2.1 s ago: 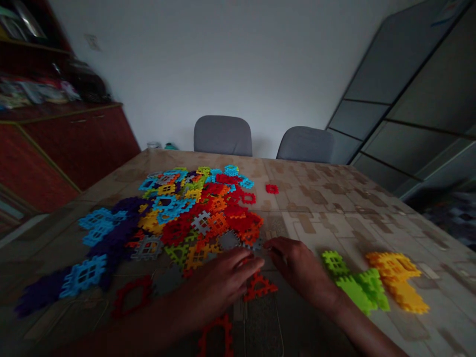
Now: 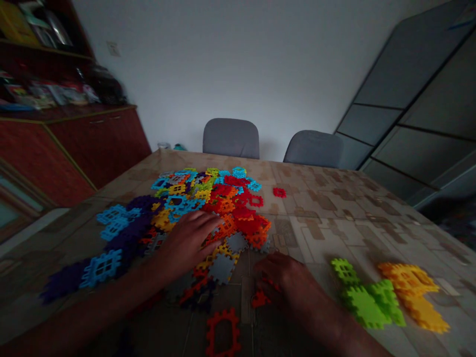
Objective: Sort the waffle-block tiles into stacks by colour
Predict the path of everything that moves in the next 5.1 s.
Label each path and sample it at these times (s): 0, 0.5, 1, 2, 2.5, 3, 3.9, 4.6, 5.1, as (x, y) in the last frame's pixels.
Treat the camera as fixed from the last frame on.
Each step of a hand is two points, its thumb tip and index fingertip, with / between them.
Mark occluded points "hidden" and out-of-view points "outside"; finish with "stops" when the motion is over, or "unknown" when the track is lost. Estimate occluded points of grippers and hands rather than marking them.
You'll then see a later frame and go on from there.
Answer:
orange triangle tile: (263, 296) (262, 296) (272, 288) (272, 288) (260, 284) (260, 269) stops
orange window tile: (220, 230) (224, 233) (220, 337) (222, 335) (225, 331) (225, 331) (225, 331) hidden hidden
orange window tile: (257, 233) (257, 233) (257, 233) (257, 233) (257, 233) (258, 235) (259, 243) (223, 325) (223, 325)
left hand: (217, 238)/(224, 222) (218, 235)/(218, 240) (209, 337)/(222, 291) (197, 307)/(207, 293) (231, 351)/(234, 310) outside/(230, 298) (199, 265)/(209, 253) (199, 324)/(205, 293) (202, 348)/(209, 306)
right hand: (262, 281)/(257, 286) (261, 279)/(252, 281) outside/(215, 294) outside/(219, 313) (266, 288)/(256, 277) (264, 259)/(258, 243) (267, 257)/(257, 227) outside/(206, 283) (233, 351)/(207, 281)

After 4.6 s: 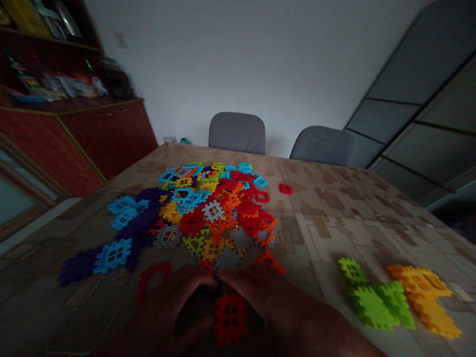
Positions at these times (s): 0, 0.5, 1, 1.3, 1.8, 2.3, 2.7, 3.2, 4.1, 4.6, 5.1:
orange open-centre tile: (264, 236) (264, 236) (264, 236) (264, 236) (264, 236) (266, 235) (276, 240) hidden hidden hidden hidden
orange waffle tile: hidden hidden hidden hidden hidden hidden hidden hidden (238, 227) (235, 229) (216, 238)
left hand: (206, 313)/(212, 284) (208, 335)/(216, 297) (209, 339)/(215, 300) (229, 354)/(222, 294) (236, 348)/(231, 292) outside/(232, 284) (215, 329)/(221, 281) (203, 256)/(215, 248) (232, 223)/(237, 224) (231, 235)/(234, 238) (216, 245)/(225, 235)
right hand: outside/(214, 275) (239, 340)/(214, 273) (236, 347)/(213, 271) (239, 349)/(219, 271) (270, 241)/(262, 228) (268, 243)/(264, 215) (277, 246)/(266, 222) (268, 234)/(258, 230) (264, 236)/(251, 232) (266, 234)/(253, 230) (262, 245)/(248, 237)

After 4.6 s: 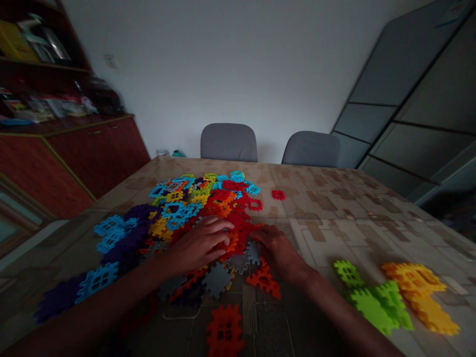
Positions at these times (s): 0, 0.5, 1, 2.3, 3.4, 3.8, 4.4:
orange waffle tile: (228, 241) (207, 252) (223, 332) (227, 338) (222, 342) (221, 348) (228, 338)
orange window tile: hidden hidden hidden (252, 230) (257, 281) (258, 287) (256, 282)
left hand: (224, 248)/(227, 251) (207, 261)/(216, 248) (219, 346)/(226, 297) outside/(233, 308) outside/(224, 312) outside/(236, 323) outside/(234, 299)
right hand: (261, 243)/(247, 240) (256, 256)/(241, 248) (259, 240)/(246, 235) (247, 239)/(249, 233) (258, 304)/(248, 268) (256, 304)/(247, 262) (259, 295)/(248, 256)

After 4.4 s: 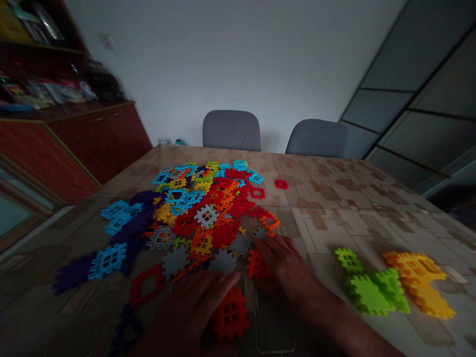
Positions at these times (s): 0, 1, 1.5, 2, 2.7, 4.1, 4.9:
orange window tile: (258, 265) (231, 312) (230, 313) (232, 311) (236, 313) (232, 320) (232, 319)
left hand: (241, 351)/(237, 279) (187, 340)/(205, 291) unknown
right hand: (260, 277)/(250, 241) (241, 325)/(219, 274) (235, 324)/(213, 280) (232, 344)/(218, 267) (240, 338)/(228, 265) (242, 349)/(231, 299) outside/(229, 292)

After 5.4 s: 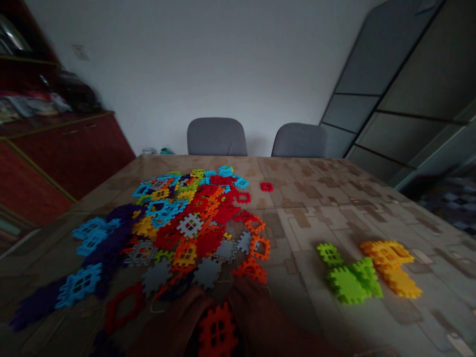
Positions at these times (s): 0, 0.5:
orange window tile: (217, 331) (242, 301)
right hand: (221, 327)/(213, 303) (251, 320)/(243, 290)

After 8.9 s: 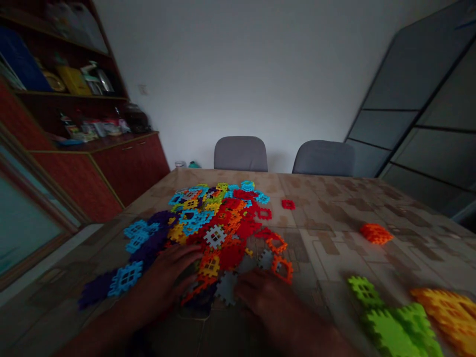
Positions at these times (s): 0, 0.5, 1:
orange lattice tile: (198, 288) (203, 285) (209, 294)
left hand: (194, 274)/(204, 256) (195, 283)/(207, 265) (189, 303)/(201, 295)
right hand: (248, 312)/(238, 307) (248, 309)/(235, 316) (253, 302)/(239, 308)

